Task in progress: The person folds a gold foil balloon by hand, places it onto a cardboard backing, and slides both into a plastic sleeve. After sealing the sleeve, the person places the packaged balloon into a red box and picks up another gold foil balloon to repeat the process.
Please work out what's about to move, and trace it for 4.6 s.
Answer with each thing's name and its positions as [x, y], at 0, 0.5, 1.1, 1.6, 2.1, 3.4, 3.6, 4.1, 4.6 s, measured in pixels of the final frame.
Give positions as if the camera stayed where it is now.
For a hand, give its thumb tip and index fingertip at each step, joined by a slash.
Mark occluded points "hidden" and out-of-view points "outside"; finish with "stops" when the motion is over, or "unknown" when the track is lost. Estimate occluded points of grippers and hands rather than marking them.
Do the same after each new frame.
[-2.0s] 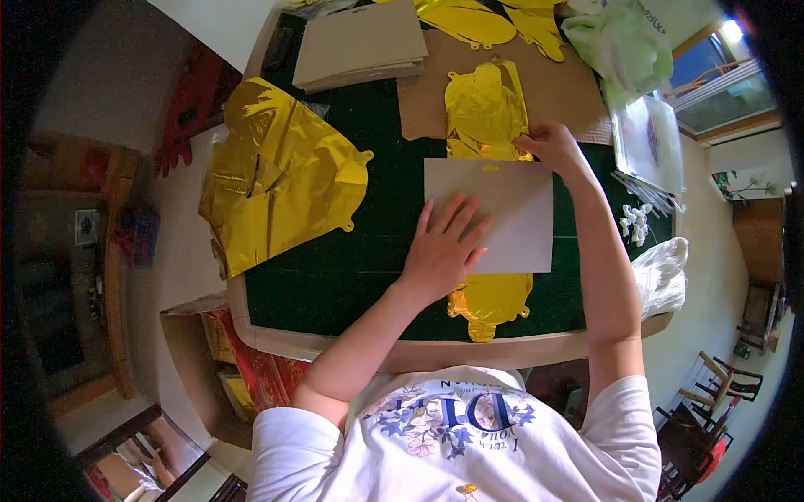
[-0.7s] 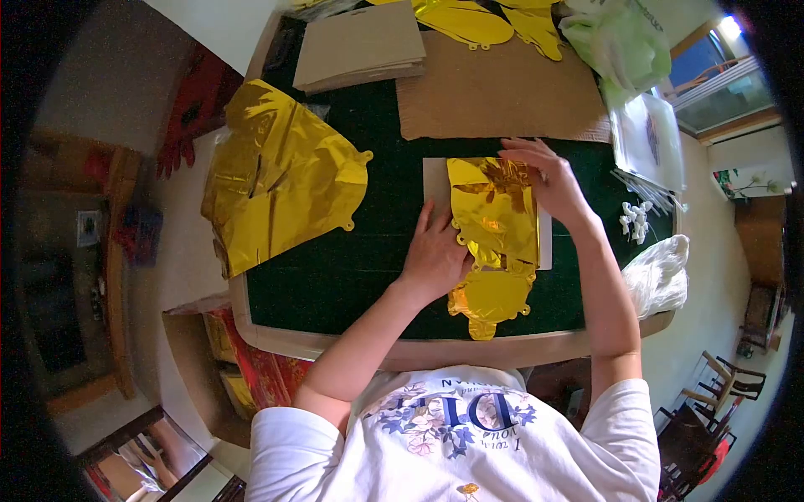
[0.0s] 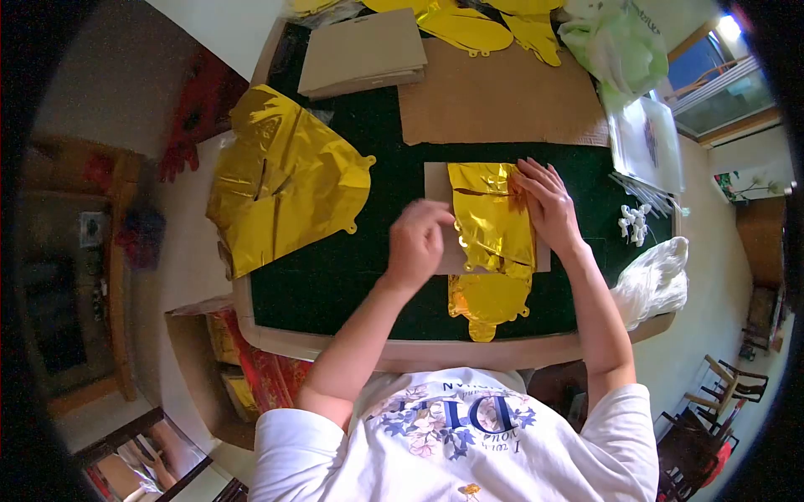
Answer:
left hand: [438, 220]/[443, 226] [470, 215]/[470, 187] [470, 214]/[469, 186] unknown
right hand: [530, 192]/[517, 173] [552, 172]/[549, 162] [528, 185]/[540, 176] [529, 202]/[542, 195] [534, 252]/[549, 245] [531, 217]/[537, 226] [531, 217]/[534, 225] [530, 215]/[540, 219] [524, 249]/[529, 260]

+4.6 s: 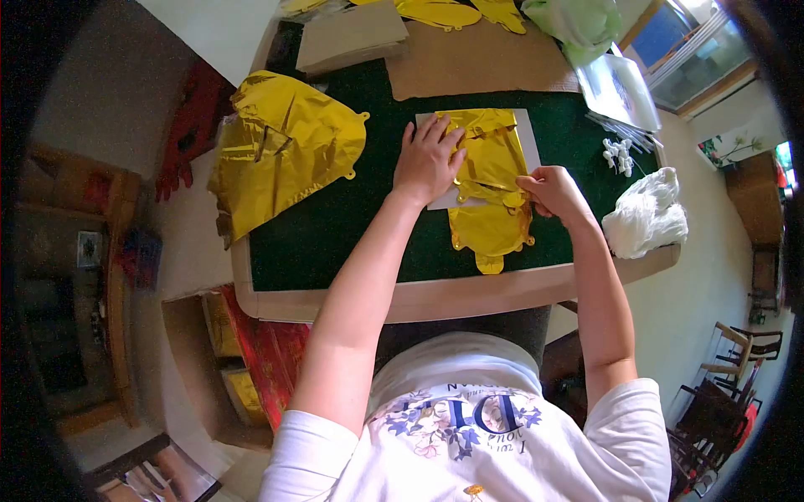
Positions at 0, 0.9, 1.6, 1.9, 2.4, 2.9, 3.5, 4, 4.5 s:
gold foil balloon: [490, 182] [489, 183] [491, 181] [490, 182] [488, 181] [491, 181] [486, 183] [481, 139] [480, 139]
cardboard backing card: [480, 157] [480, 157] [480, 157] [480, 157] [480, 157] [488, 161] [597, 260] [493, 224] [494, 224]
left hand: [461, 152]/[458, 128] [461, 152]/[459, 127] [461, 153]/[460, 129] [462, 153]/[459, 130] [460, 150]/[451, 126] [458, 148]/[449, 125] [456, 145]/[449, 127] [466, 224]/[472, 196] [473, 249]/[477, 228]
right hand: [517, 179]/[525, 191] [526, 178]/[527, 190] [531, 196]/[542, 198] [529, 138]/[523, 119] [522, 137]/[513, 118] [532, 152]/[539, 158] [645, 230]/[647, 233] [546, 213]/[550, 220] [519, 136]/[524, 144]

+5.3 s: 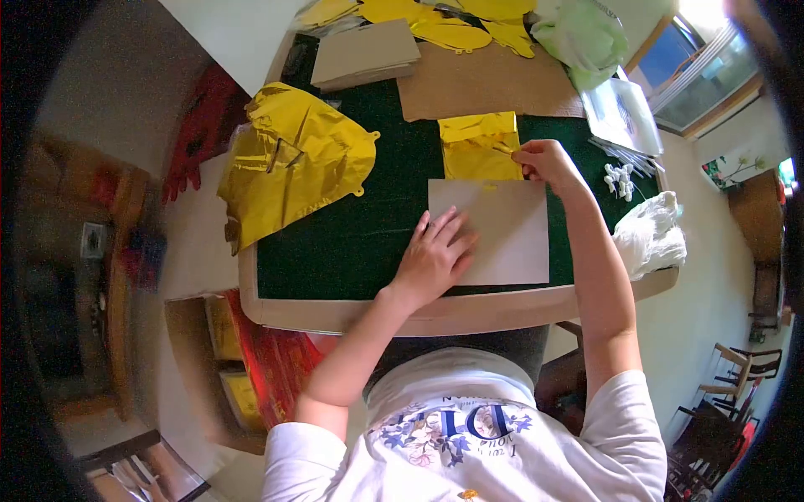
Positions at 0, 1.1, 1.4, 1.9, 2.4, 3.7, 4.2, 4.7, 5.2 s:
gold foil balloon: [481, 148] [482, 147] [482, 145] [489, 146] [495, 219] [490, 230] stops
left hand: [469, 257]/[471, 236] [473, 262]/[477, 236] [472, 262]/[476, 238] [472, 262]/[478, 236] [473, 259]/[474, 231] [453, 248]/[452, 233] [427, 190]/[427, 175] [458, 185]/[455, 181] [442, 177]/[434, 178]
right hand: [513, 155]/[514, 159] [512, 150]/[515, 152] [513, 149]/[516, 150] [528, 164]/[532, 166] [536, 211]/[529, 206] [504, 192]/[496, 186] [497, 190]/[493, 185] stops

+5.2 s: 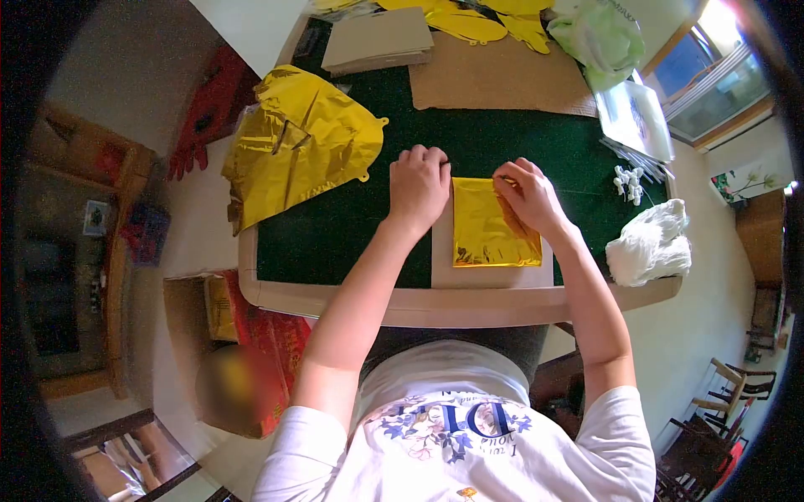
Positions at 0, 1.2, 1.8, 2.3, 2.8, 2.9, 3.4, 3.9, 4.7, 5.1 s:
left hand: [449, 166]/[441, 167] [487, 232]/[487, 195] [513, 212]/[518, 180] [514, 216]/[518, 188] [513, 277]/[523, 257] [515, 275]/[527, 255] [506, 276]/[512, 264] [501, 277]/[504, 269] [504, 269]/[510, 257] [505, 272]/[511, 262]
right hand: [500, 181]/[500, 177] [536, 184]/[533, 179] stops

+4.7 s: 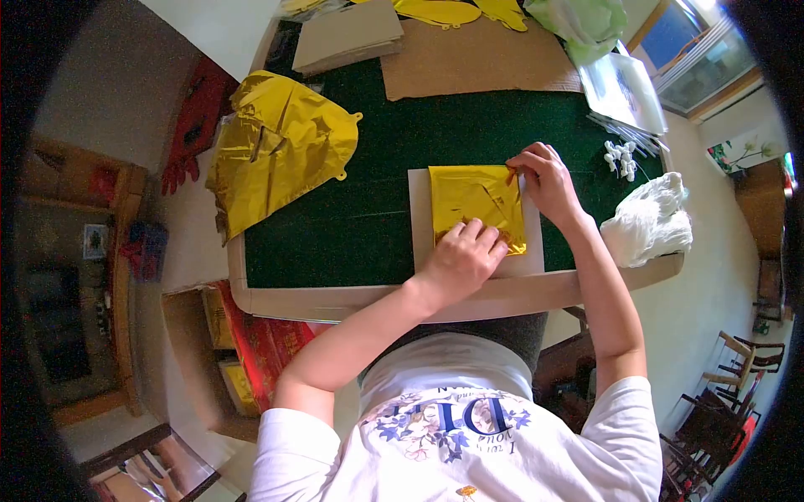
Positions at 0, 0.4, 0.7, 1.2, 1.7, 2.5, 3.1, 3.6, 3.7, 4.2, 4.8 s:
left hand: [491, 258]/[497, 246] [493, 262]/[498, 250] [471, 278]/[478, 259] [452, 221]/[460, 198] [489, 200]/[492, 172] [462, 233]/[458, 188] [462, 235]/[457, 190] [457, 254]/[453, 193] [452, 256]/[448, 195] [446, 243]/[436, 185] [479, 225]/[470, 174]
right hand: [524, 168]/[514, 165] [525, 168]/[515, 161] [534, 270]/[514, 255] [539, 201]/[527, 187] [526, 169]/[519, 155] [510, 202]/[500, 177] [510, 227]/[503, 188] [506, 247]/[503, 190] stops

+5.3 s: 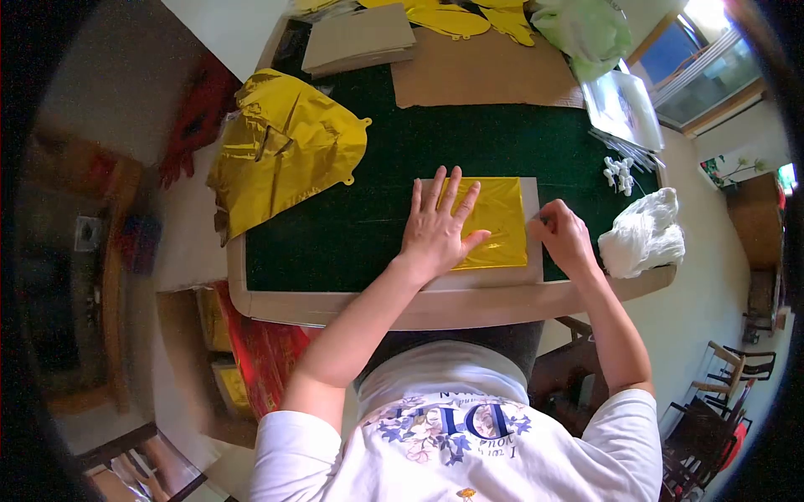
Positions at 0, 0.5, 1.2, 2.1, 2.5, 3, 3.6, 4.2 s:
gold foil balloon: [485, 223] [475, 225] [471, 236] [471, 236] [471, 236] [471, 236] [471, 228] [475, 228]
cardboard backing card: [479, 233] [485, 236] [613, 140] [470, 194] [470, 220] [469, 232] stops
left hand: [485, 235]/[478, 184] [487, 231]/[476, 181] [440, 179]/[431, 151] [405, 211]/[426, 181] [403, 231]/[423, 199] [420, 275]/[422, 228] [437, 259]/[434, 213] [424, 231]/[427, 216]
right hand: [537, 224]/[545, 216] [535, 217]/[538, 217] [668, 184]/[665, 179] [529, 193]/[528, 191] [530, 209]/[529, 209] [532, 235]/[537, 224] [496, 245]/[491, 207] [560, 187]/[562, 177]

